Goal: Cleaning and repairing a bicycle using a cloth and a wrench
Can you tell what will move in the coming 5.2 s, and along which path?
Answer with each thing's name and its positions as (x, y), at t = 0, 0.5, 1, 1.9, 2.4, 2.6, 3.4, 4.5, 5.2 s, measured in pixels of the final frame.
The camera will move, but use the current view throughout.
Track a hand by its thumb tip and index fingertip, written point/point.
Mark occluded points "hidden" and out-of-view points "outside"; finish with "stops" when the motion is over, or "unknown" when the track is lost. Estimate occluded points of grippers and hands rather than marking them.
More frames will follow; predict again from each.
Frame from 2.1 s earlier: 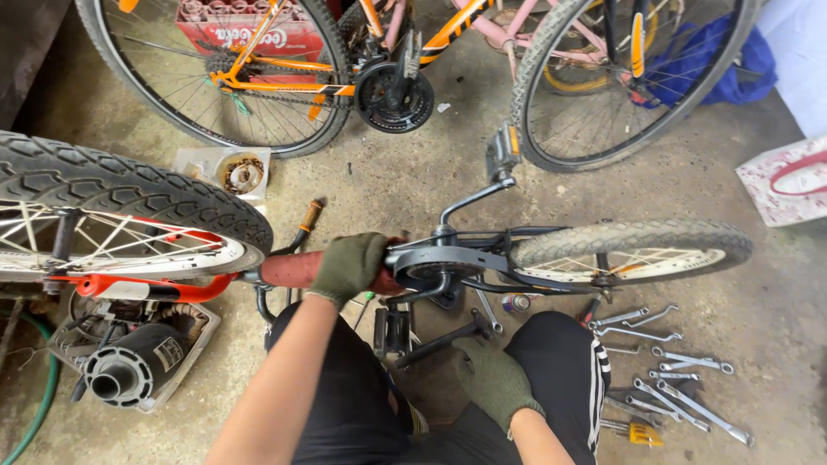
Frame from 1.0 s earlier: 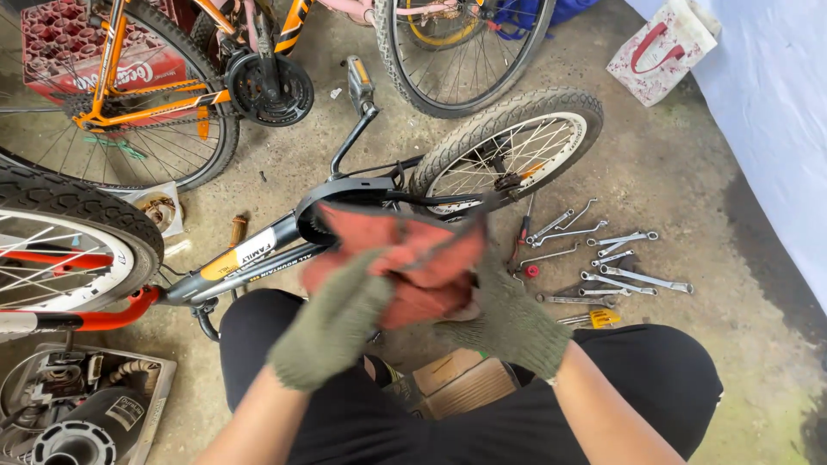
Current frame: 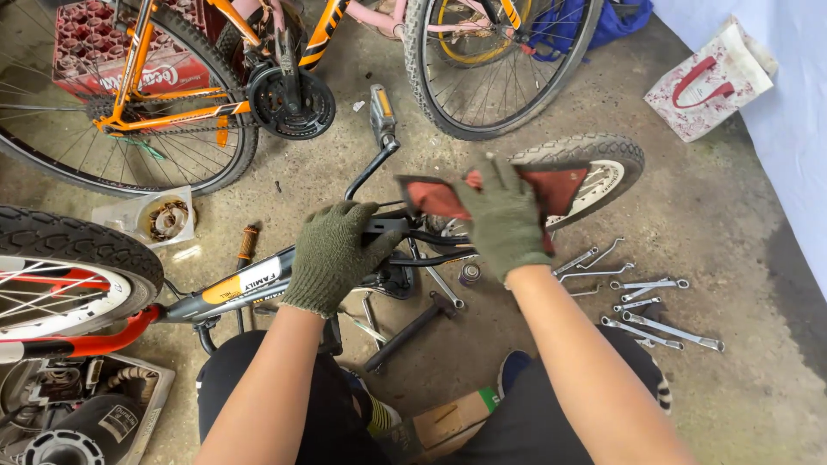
red cloth: (498, 194) (728, 202) (595, 218) (557, 276) (530, 219) (513, 184) (531, 164) (544, 169) (609, 223)
left hand: (393, 240)/(375, 209) (377, 254)/(365, 206) (348, 361)/(345, 328) (516, 305)/(502, 247) (495, 244)/(502, 196) (481, 207)/(473, 157) (494, 210)/(495, 162) (516, 200)/(512, 172) (540, 269)/(545, 205)
right hand: (468, 218)/(455, 179) (724, 199)/(733, 194) (605, 215)/(616, 215) (577, 236)/(570, 212) (580, 249)/(570, 239) (557, 291)/(579, 297) (457, 280)/(481, 275) (529, 288)/(537, 296) (642, 210)/(663, 186)

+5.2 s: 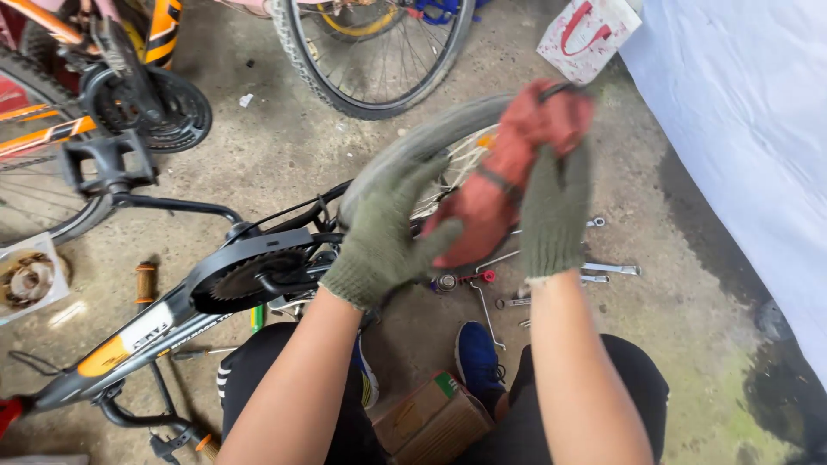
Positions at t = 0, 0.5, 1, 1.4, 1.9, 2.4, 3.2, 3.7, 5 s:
red cloth: (510, 168) (447, 116) (502, 131) (505, 140) (440, 148) (503, 132) (65, 439) (196, 396) (218, 381)
long silver ring wrench: hidden hidden hidden hidden hidden hidden (287, 374) (287, 374) (311, 342)
left hand: (453, 232)/(441, 162) (398, 173)/(382, 135) (400, 187)/(390, 136) (399, 189)/(382, 144) (396, 188)/(382, 144) (424, 211)/(398, 146) outside/(27, 459) (177, 426)/(175, 417) (321, 349)/(324, 366)
right hand: (539, 147)/(554, 117) (457, 137)/(462, 105) (502, 143)/(497, 108) (508, 150)/(510, 113) (457, 180)/(445, 139) (520, 155)/(524, 134) (298, 339)/(275, 303) (326, 325)/(313, 289) (348, 345)/(337, 308)

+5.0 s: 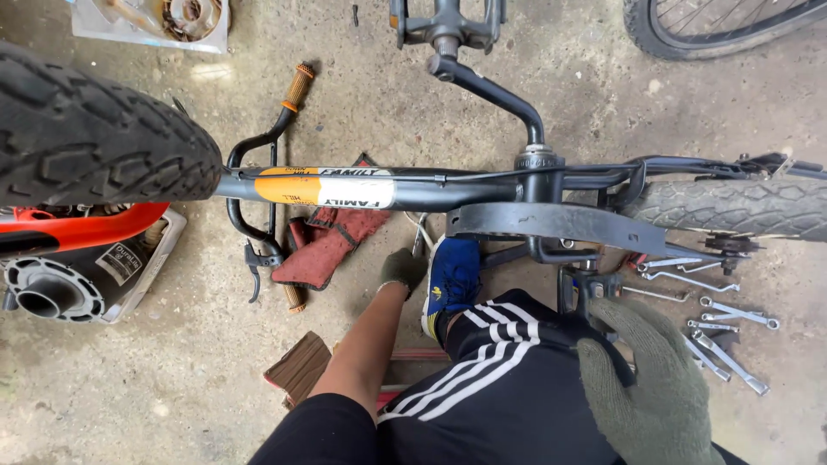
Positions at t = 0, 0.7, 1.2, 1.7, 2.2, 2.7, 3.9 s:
long silver ring wrench: (419, 243) (403, 269) (388, 296) (420, 305) (579, 427) outside outside
left hand: (423, 255)/(413, 270) (337, 281)/(332, 282) (380, 294)/(366, 302) (396, 311)/(382, 328) (508, 444)/(509, 411) outside outside
right hand: (588, 358)/(604, 311) (568, 377)/(571, 325) (579, 402)/(578, 350) (584, 412)/(577, 356) (594, 428)/(592, 356) outside outside

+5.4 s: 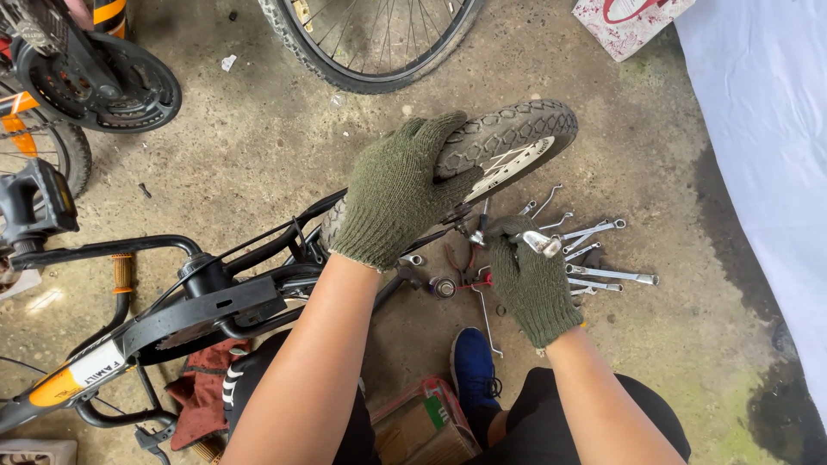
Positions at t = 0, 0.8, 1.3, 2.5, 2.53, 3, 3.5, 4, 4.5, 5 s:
long silver ring wrench: (519, 239) (516, 231) (512, 258) (495, 234) (494, 233) (525, 245) (517, 252) (533, 255) (540, 238) (528, 228)
right hand: (484, 247)/(492, 225) (496, 240)/(487, 230) (487, 259)/(482, 226) (490, 198)/(467, 206) (490, 198)/(467, 207) (547, 208)/(506, 209) (471, 229)/(468, 228) (495, 234)/(481, 237) (505, 219)/(481, 227) (490, 214)/(474, 224)

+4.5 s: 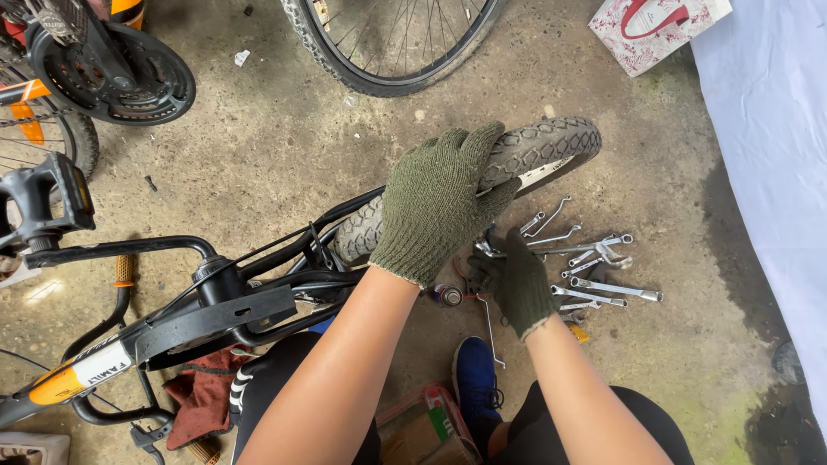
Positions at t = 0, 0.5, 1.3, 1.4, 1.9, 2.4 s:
long silver ring wrench: (553, 251) (542, 240) (555, 224) (550, 228) (557, 237) (557, 227)
bicycle wheel with white rim and dusty grey tire: (472, 181) (475, 179) (481, 177) (481, 178) (483, 176) (492, 179)
right hand: (518, 230)/(493, 237) (503, 224)/(486, 233) (604, 179)/(592, 168) (623, 183)/(592, 180) (602, 185)/(582, 177) (633, 171)/(595, 203)

